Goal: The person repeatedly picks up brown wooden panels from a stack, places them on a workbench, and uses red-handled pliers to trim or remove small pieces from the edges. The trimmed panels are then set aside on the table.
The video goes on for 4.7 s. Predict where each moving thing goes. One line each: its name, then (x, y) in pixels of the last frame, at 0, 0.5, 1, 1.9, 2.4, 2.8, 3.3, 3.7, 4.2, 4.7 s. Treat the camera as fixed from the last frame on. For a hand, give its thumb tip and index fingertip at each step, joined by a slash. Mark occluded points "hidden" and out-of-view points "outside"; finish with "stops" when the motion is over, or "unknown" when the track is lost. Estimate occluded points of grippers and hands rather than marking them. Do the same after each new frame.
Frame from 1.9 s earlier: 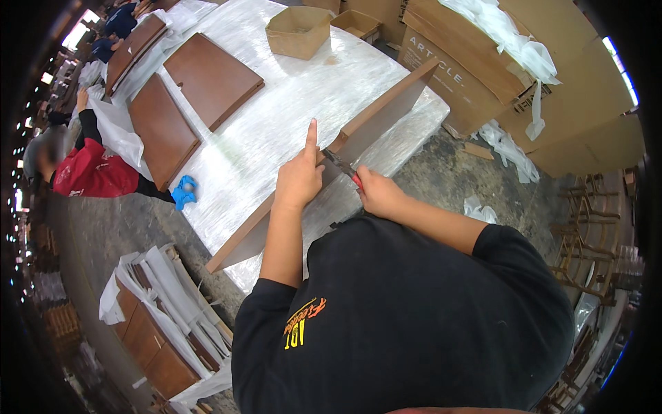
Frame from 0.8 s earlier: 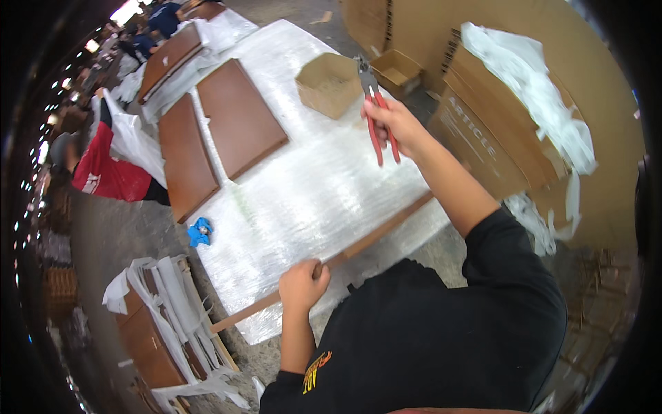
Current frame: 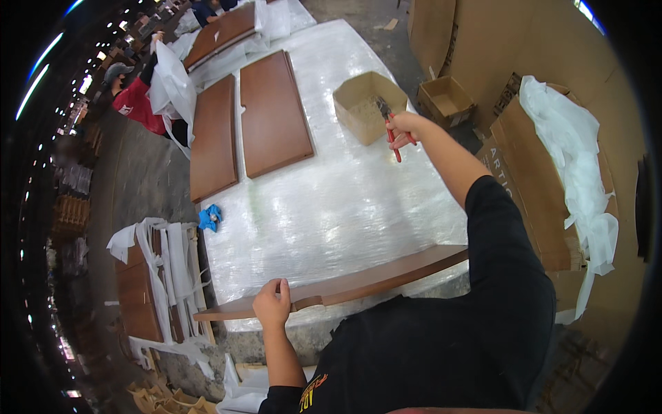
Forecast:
red-handled pliers: (391, 124) (396, 111) (416, 114) (456, 144) (439, 270) (403, 288) (403, 288) (392, 304) (398, 307) (438, 298)
notched brown wooden panel: (331, 292) (337, 277) (342, 285) (367, 312) (379, 245) (370, 265) (370, 262) (359, 265) (363, 266) (379, 266)
left hand: (284, 281)/(282, 284) (297, 258)/(295, 261) (296, 266)/(293, 269) (326, 287)/(319, 290) (360, 256)/(349, 238) (360, 271)/(348, 259) (362, 272)/(351, 260) (360, 275)/(348, 263) (363, 275)/(352, 263) (368, 286)/(363, 270)
right hand: (386, 126)/(388, 131) (406, 120)/(406, 118) (422, 118)/(423, 116) (454, 146)/(454, 153) (440, 289)/(435, 285) (399, 304)/(401, 305) (398, 301)/(400, 309) (381, 301)/(383, 323) (405, 296)/(399, 326) (429, 312)/(451, 315)

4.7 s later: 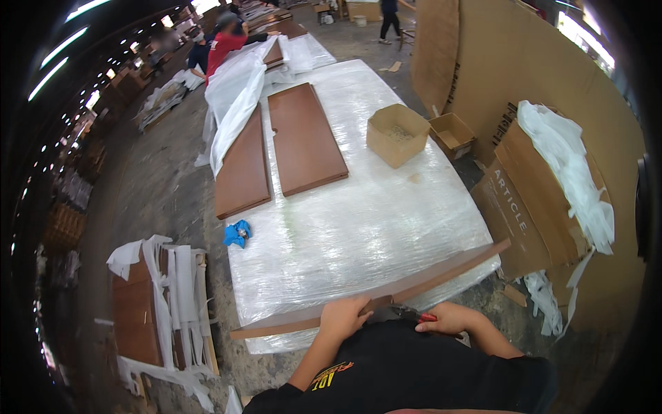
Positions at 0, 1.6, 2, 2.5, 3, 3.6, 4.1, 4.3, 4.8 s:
red-handled pliers: (422, 318) (438, 154) (398, 135) (427, 139) (460, 291) (469, 303) (477, 283) stops
notched brown wooden panel: (379, 298) (496, 204) (479, 158) (480, 198) (387, 290) (368, 250) (357, 226) (353, 217) (355, 213)
left hand: (371, 312)/(367, 302) (410, 270)/(399, 271) (388, 253)/(380, 261) (405, 262)/(391, 262) (394, 259)/(376, 259) (390, 284)/(378, 258) unknown
right hand: (416, 327)/(433, 330) (434, 149)/(437, 167) (394, 127)/(394, 135) (422, 142)/(423, 150) (461, 300)/(469, 303) (468, 309)/(471, 315) (473, 290)/(475, 297) stops

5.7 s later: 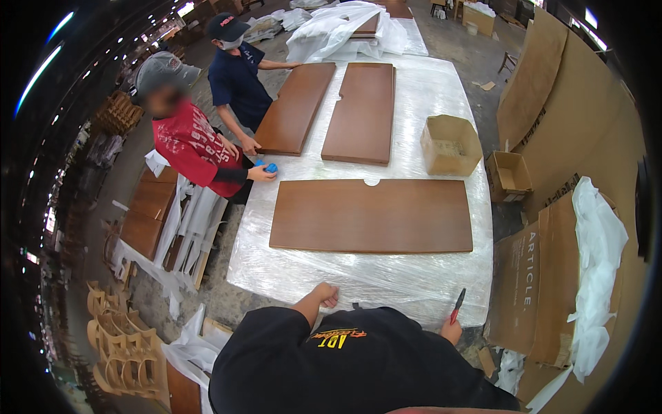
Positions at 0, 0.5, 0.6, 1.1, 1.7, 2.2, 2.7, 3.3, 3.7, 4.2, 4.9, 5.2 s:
red-handled pliers: (456, 309) (467, 290) (468, 286) (461, 278) (460, 294) (469, 283) (479, 304) (474, 255) (489, 260) hidden hidden hidden
notched brown wooden panel: (184, 395) (184, 395) (184, 395) (184, 395) (184, 395) (184, 395) (184, 395) (184, 395) (184, 395) (184, 395) (154, 413) (141, 411)
white foam wrapping sheet: (192, 357) (192, 357) (192, 357) (192, 357) (192, 357) (192, 357) (192, 357) (192, 357) (192, 357) (250, 413) outside outside
left hand: (339, 287)/(336, 298) (329, 312)/(328, 317) (319, 318)/(316, 322) (331, 281)/(328, 290) (353, 272)/(348, 286) (351, 281)/(347, 292) (275, 340)/(275, 346) (311, 339)/(311, 342) (296, 404)/(301, 406) (254, 387)/(240, 388) (256, 392)/(258, 389) (242, 376)/(251, 373)
right hand: (448, 316)/(449, 322) (456, 294)/(452, 305) (456, 293)/(452, 301) (448, 286)/(444, 295) (451, 303)/(449, 310) (460, 283)/(453, 290) (462, 293)/(463, 292) (480, 258)/(479, 246) (501, 246)/(502, 230) (384, 333)/(384, 324) (206, 367)/(203, 363) (208, 356)/(205, 351)

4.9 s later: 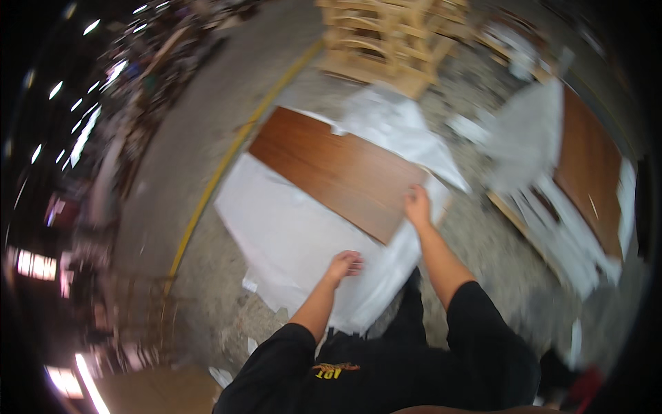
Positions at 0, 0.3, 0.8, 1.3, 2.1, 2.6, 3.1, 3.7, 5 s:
notched brown wooden panel: (336, 173) (342, 163) (335, 170) (336, 171) (314, 289) hidden hidden hidden hidden
left hand: (357, 255)/(360, 255) (382, 240)/(382, 246) (392, 237)/(397, 244) (398, 229)/(400, 233) (302, 224)/(325, 210) unknown
right hand: (407, 193)/(412, 186) (420, 190)/(426, 185) (430, 174)/(442, 178) (391, 137)/(401, 145) (475, 307)/(494, 311) outside outside outside outside

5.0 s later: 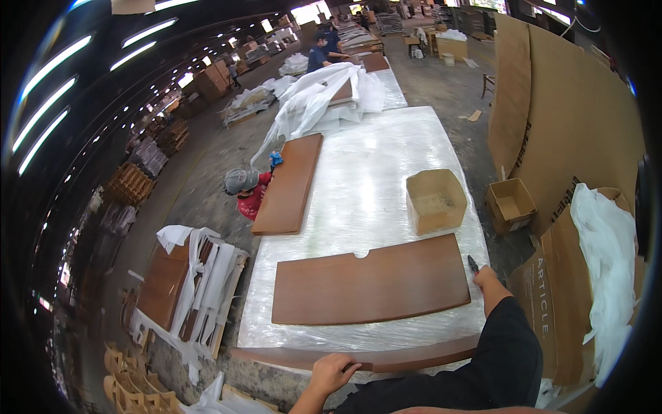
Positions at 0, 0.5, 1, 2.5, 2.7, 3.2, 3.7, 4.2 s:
red-handled pliers: (476, 270) (555, 242) outside outside outside outside outside outside
notched brown wooden panel: (367, 360) (375, 366) outside outside outside outside outside outside
left hand: (361, 364)/(354, 361) (365, 370)/(365, 359) outside outside outside outside outside outside
right hand: (475, 278)/(482, 274) (551, 242)/(542, 252) outside outside outside outside outside outside

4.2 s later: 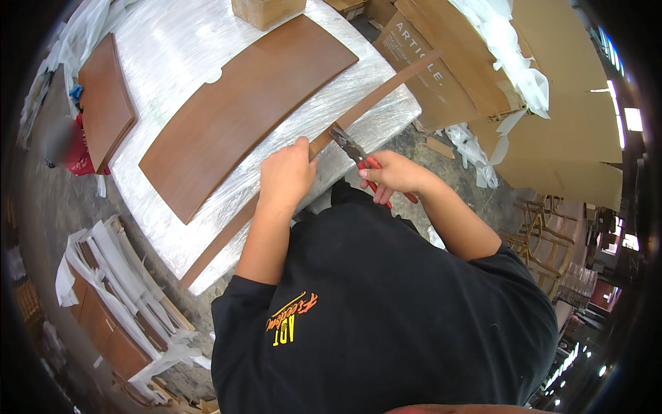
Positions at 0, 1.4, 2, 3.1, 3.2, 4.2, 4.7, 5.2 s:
red-handled pliers: (363, 161) outside (416, 71) (403, 71) (403, 71) (403, 71) (403, 71) hidden
notched brown wooden panel: (243, 112) (243, 112) (243, 112) outside outside (222, 59) (206, 19) outside
notched brown wooden panel: (319, 147) outside outside outside outside (219, 58) (204, 18) outside
left hand: (313, 162)/(300, 157) (366, 1)/outside outside (215, 31)/(216, 50) (201, 41)/(199, 62) (230, 198)/(243, 208) (243, 78)/(253, 91) (214, 27)/(221, 32)
right hand: (363, 174)/(363, 176) outside (420, 5)/(422, 6) outside outside outside (240, 5)/(250, 6) (247, 14)/(250, 17)

